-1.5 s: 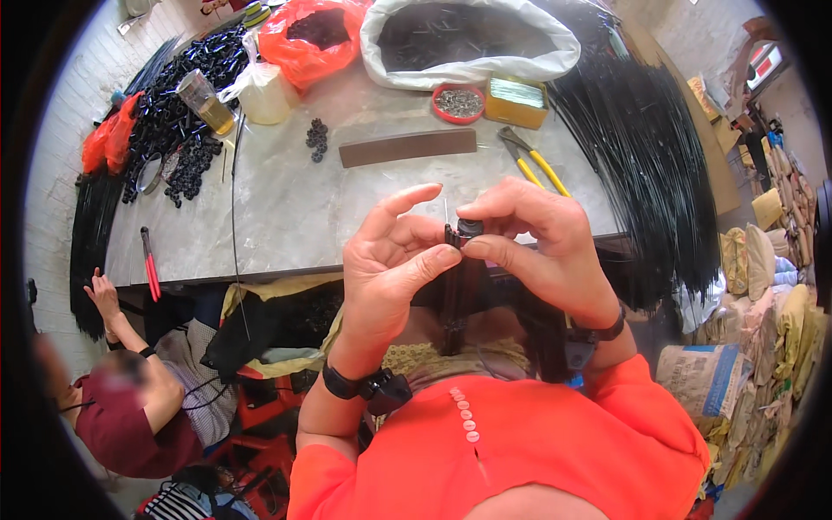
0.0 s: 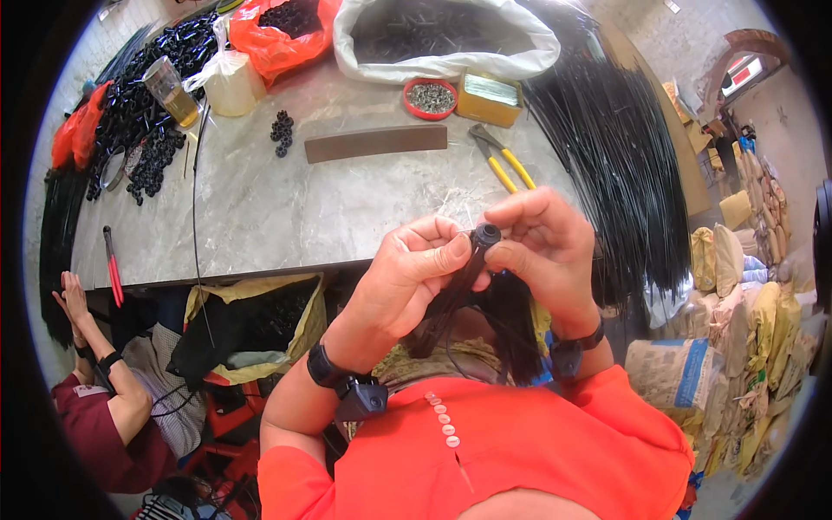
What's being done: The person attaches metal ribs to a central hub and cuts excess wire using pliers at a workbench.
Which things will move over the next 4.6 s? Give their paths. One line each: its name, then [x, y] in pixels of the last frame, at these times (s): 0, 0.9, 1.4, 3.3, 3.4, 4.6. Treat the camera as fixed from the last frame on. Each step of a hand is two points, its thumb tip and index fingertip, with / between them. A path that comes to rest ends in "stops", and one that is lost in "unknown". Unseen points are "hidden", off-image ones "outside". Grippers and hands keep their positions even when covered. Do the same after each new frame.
black umbrella rib bundle with wired hub: [477, 252] [410, 208] [401, 227] [363, 266] [362, 266] [358, 260]
yellow-handled cutting pliers: [497, 155] [497, 155] [497, 155] [497, 155] [497, 155] [531, 190]
left hand: [465, 242]/[469, 235] [416, 221]/[396, 190] [394, 211]/[400, 189] [378, 277]/[356, 247] [377, 277]/[355, 247] [368, 277]/[356, 244]
right hand: [492, 252]/[492, 209] [403, 262]/[413, 236] [376, 301]/[372, 321] [409, 248]/[405, 266] [409, 250]/[405, 269] [524, 206]/[500, 211]

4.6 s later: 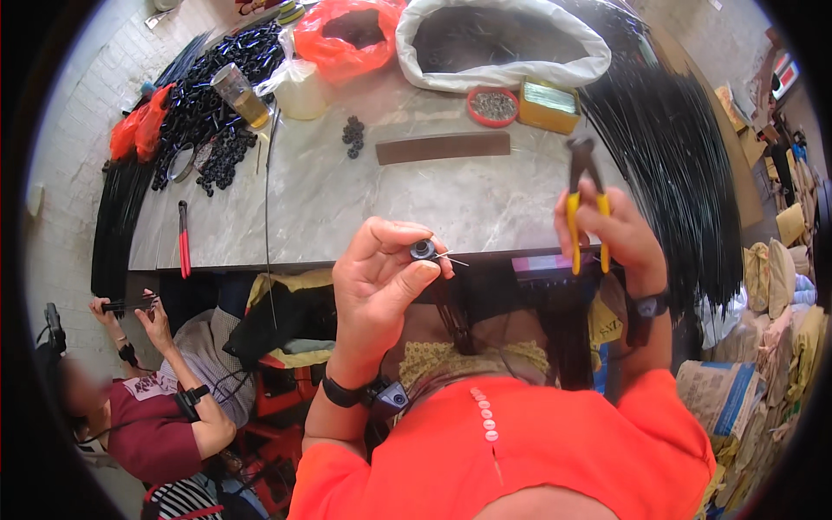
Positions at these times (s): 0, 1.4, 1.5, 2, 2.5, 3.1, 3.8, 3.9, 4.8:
black umbrella rib bundle with wired hub: [424, 251] [414, 246] [417, 250] [446, 276] [450, 267] [456, 258] [458, 250] [460, 251] [458, 260]
yellow-handled cutting pliers: [586, 195] [496, 248] [493, 249] [518, 295] [521, 293] [526, 281] [527, 270] [528, 273] [523, 315]
left hand: [432, 267]/[423, 237] [422, 261]/[408, 234] [424, 264]/[410, 236] [452, 292]/[431, 254] [456, 286]/[433, 254] [461, 277]/[438, 248] [462, 270]/[440, 242] [464, 269]/[443, 241] [458, 278]/[445, 248]
right hand: [578, 210]/[557, 214] [519, 260]/[501, 228] [523, 262]/[510, 220] [519, 356]/[533, 314] [527, 357]/[550, 319] [540, 316]/[556, 277] [548, 278]/[546, 235] [550, 290]/[543, 245] [543, 344]/[511, 326]

